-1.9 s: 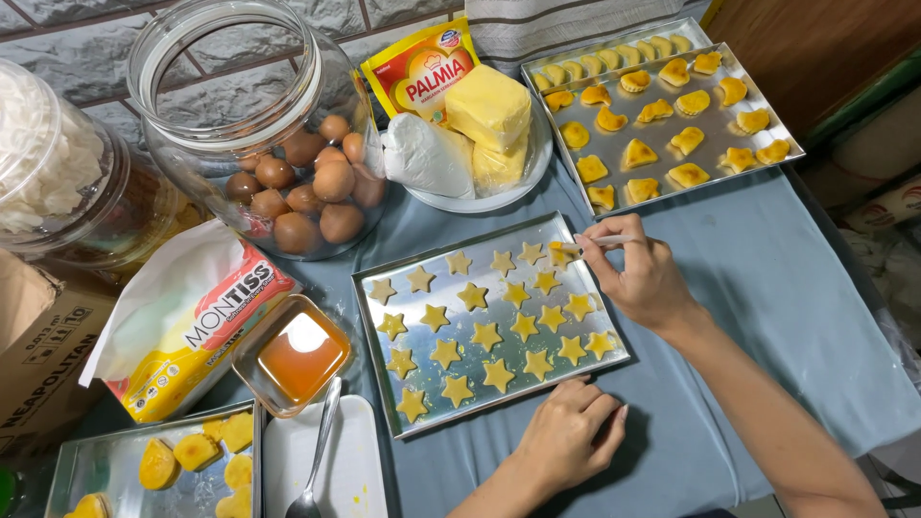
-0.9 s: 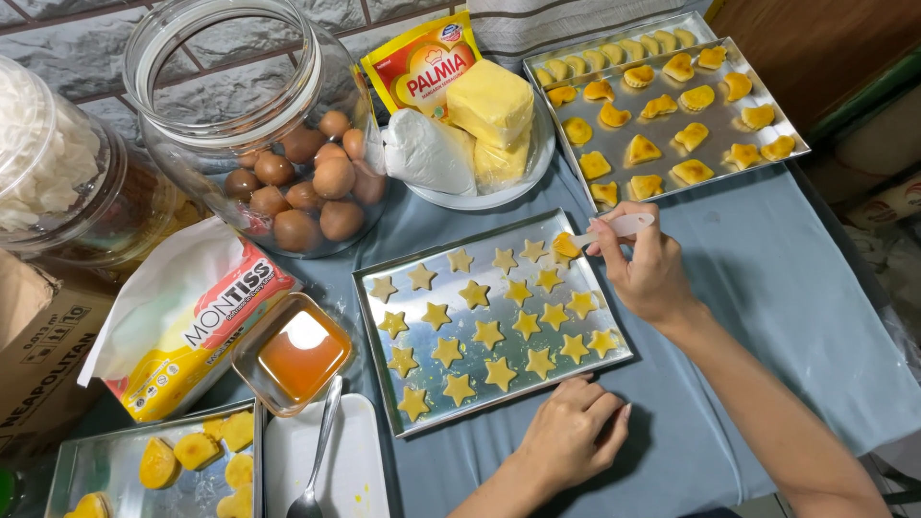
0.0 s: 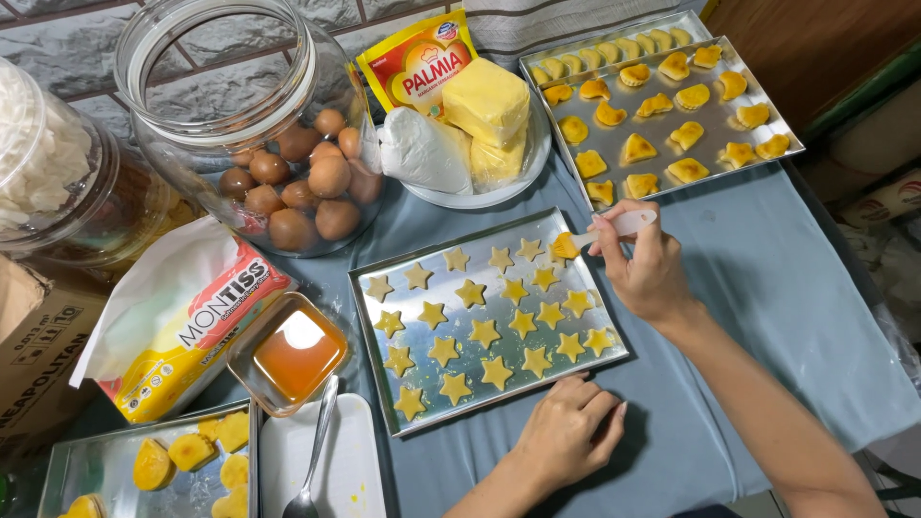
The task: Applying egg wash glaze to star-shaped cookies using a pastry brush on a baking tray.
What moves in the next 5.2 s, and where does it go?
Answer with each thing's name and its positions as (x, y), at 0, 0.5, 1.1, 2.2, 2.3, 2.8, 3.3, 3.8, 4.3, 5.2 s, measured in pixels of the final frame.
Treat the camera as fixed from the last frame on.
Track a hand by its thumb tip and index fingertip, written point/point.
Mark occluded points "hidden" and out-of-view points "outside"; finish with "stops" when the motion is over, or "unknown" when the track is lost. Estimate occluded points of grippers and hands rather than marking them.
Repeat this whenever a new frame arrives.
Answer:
pastry brush with clear handle and yellow bristles: (602, 233) (602, 233) (605, 232) (356, 326) (359, 322) (372, 315) (544, 227) (626, 226) (625, 225) (617, 237)
left hand: (624, 409)/(610, 415) (623, 410)/(607, 417) (623, 409)/(607, 416) (642, 406)/(627, 411) (643, 408)/(629, 409) (642, 406)/(625, 411) (634, 411)/(622, 410) (628, 411)/(615, 413) stops
right hand: (597, 226)/(611, 222) (603, 225)/(615, 225) (606, 222)/(616, 220) (358, 325)/(352, 322) (361, 326)/(352, 323) (375, 316)/(368, 309) (558, 204)/(570, 203) (633, 208)/(644, 209) (631, 208)/(644, 208) (621, 225)/(631, 225)

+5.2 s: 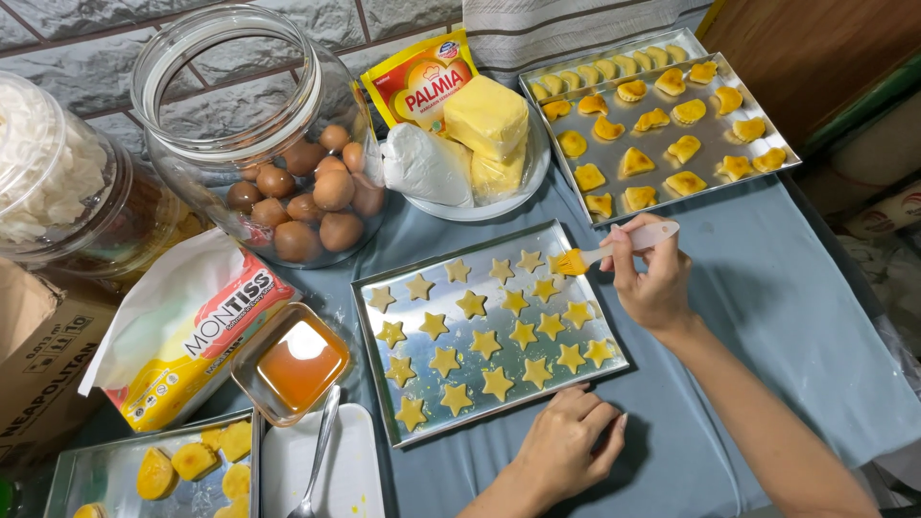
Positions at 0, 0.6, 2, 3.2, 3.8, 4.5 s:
pastry brush with clear handle and yellow bristles: (613, 248) (608, 252) (606, 245) (605, 253) (619, 242) (354, 340)
right hand: (617, 236)/(627, 235) (610, 237)/(620, 239) (609, 235)/(619, 237) (608, 241)/(618, 240) (626, 225)/(630, 226) (361, 340)/(351, 338)

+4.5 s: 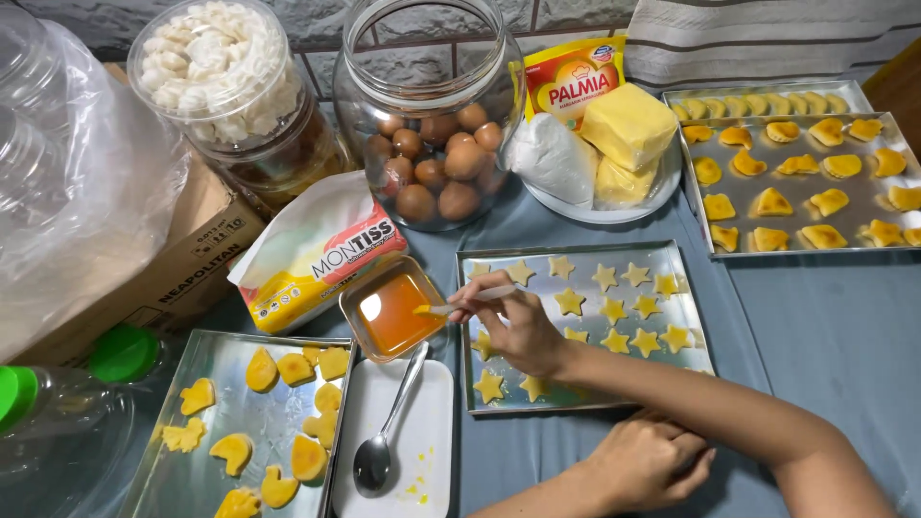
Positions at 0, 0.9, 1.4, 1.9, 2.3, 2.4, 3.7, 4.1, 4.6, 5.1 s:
pastry brush with clear handle and yellow bristles: (465, 304) (571, 251) (720, 264) (724, 266) (711, 270) stops
right hand: (471, 305)/(463, 301) (589, 235)/(594, 228) (731, 251)/(755, 254) (728, 256)/(752, 257) (713, 263)/(734, 261) stops

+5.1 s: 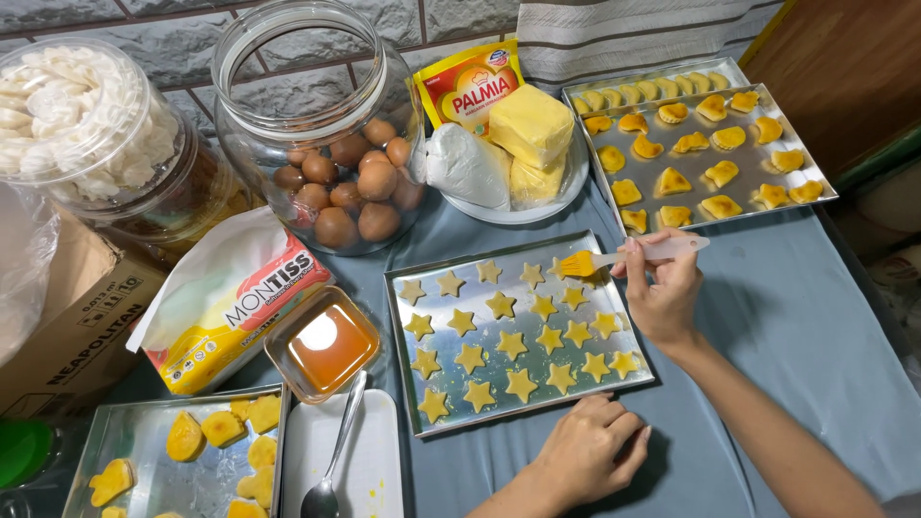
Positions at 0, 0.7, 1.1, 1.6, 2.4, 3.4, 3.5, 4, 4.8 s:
pastry brush with clear handle and yellow bristles: (632, 255) (478, 271) (387, 321) (410, 328) (631, 233) (628, 239) stops
right hand: (629, 248)/(647, 243) (493, 262)/(497, 251) (392, 325)/(379, 326) (421, 339)/(413, 329) (644, 214)/(660, 217) (634, 223)/(648, 226) (642, 220)/(656, 223) (639, 225)/(654, 227) (639, 227)/(654, 227)

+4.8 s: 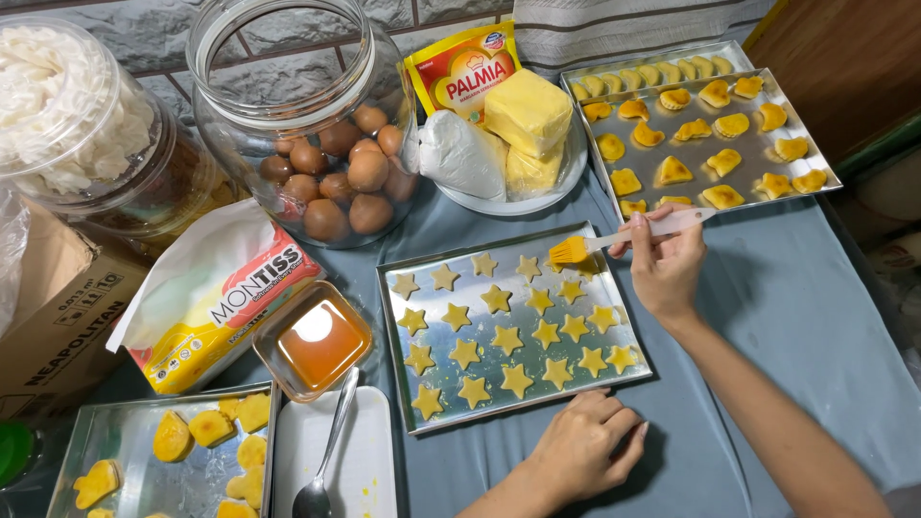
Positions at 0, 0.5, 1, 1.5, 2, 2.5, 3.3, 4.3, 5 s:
pastry brush with clear handle and yellow bristles: (629, 235) (621, 240) (631, 234) (626, 239) (626, 240) (631, 238) (531, 255) (396, 337) (546, 238)
right hand: (636, 219)/(651, 219) (623, 226)/(637, 225) (638, 216)/(653, 219) (629, 222)/(645, 223) (629, 223)/(644, 221) (638, 219)/(654, 221) (542, 239)/(553, 227) (411, 351)/(402, 341) (559, 219)/(566, 213)

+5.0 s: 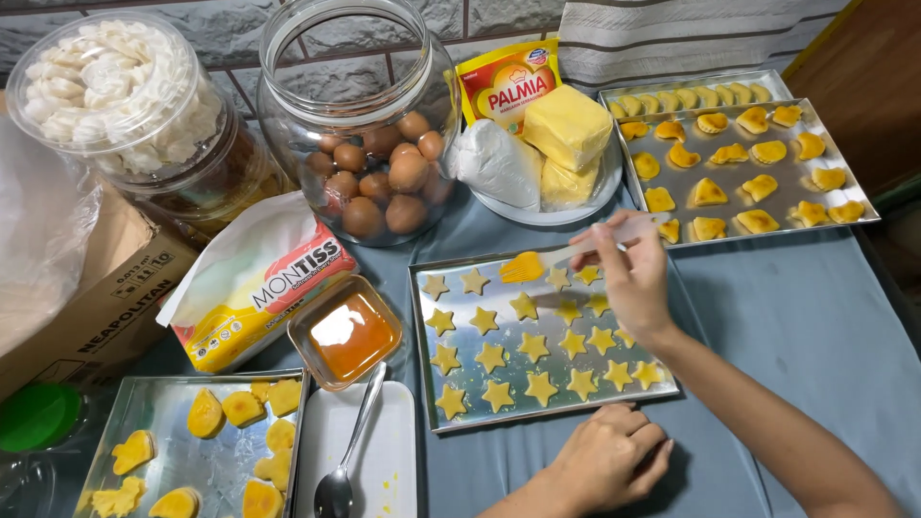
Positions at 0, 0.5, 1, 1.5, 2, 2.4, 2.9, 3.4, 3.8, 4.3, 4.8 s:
pastry brush with clear handle and yellow bristles: (581, 249) (621, 252) (626, 251) (626, 251) (628, 249) (630, 245) (633, 248) (637, 246) (639, 245) (644, 242) (625, 253)
right hand: (597, 231)/(603, 226) (636, 233)/(646, 236) (640, 231)/(649, 233) (639, 231)/(650, 232) (640, 230)/(649, 231) (641, 228)/(652, 229) (644, 228)/(653, 229) (648, 225)/(657, 226) (651, 224)/(660, 227) (655, 223)/(665, 226) (636, 234)/(645, 235)

